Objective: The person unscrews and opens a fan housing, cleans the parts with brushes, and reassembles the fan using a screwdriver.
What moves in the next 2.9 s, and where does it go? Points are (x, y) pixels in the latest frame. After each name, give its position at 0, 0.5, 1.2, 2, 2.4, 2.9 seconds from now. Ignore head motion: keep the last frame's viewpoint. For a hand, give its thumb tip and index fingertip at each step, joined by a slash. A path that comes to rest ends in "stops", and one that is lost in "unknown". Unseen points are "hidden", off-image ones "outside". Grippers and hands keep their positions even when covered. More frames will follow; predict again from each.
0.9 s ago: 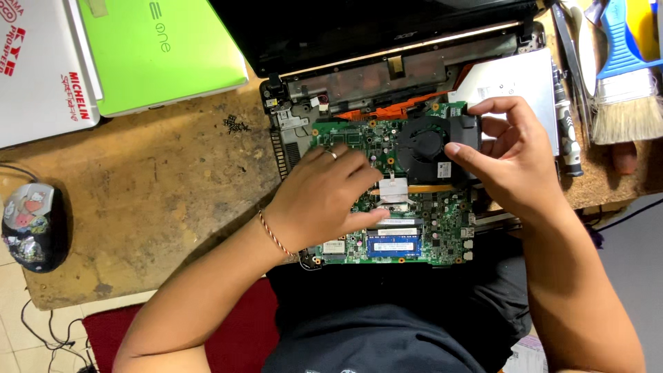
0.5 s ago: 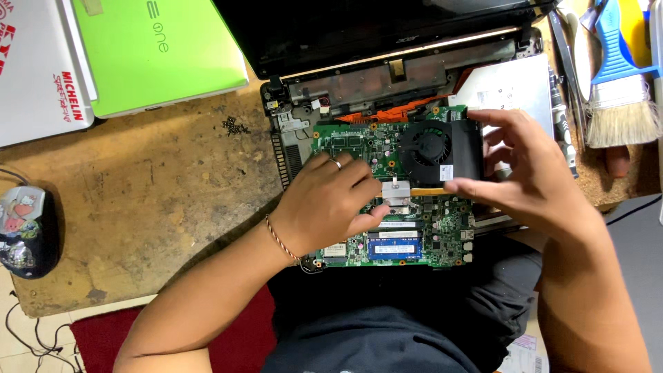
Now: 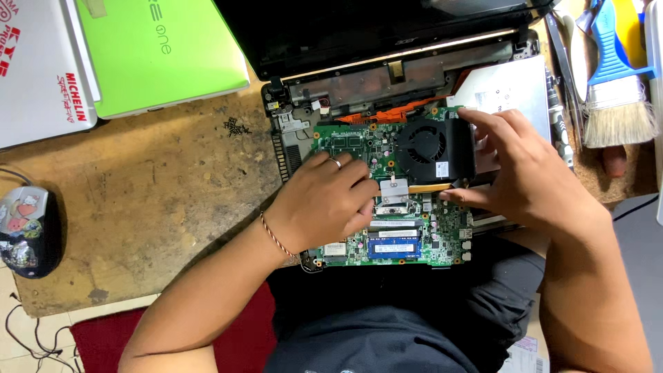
black and silver screwdriver: (557, 120) (557, 120) (557, 120) (557, 120) (557, 119) (604, 109)
left hand: (370, 199)/(364, 195) (371, 193)/(361, 195) (371, 193)/(367, 193) (380, 198)/(398, 171) (384, 190)/(389, 164) (377, 188)/(381, 153)
right hand: (449, 201)/(460, 115) (450, 197)/(463, 114) (448, 198)/(460, 122) (462, 193)/(486, 113) (566, 150)/(574, 128) (598, 143)/(609, 135)

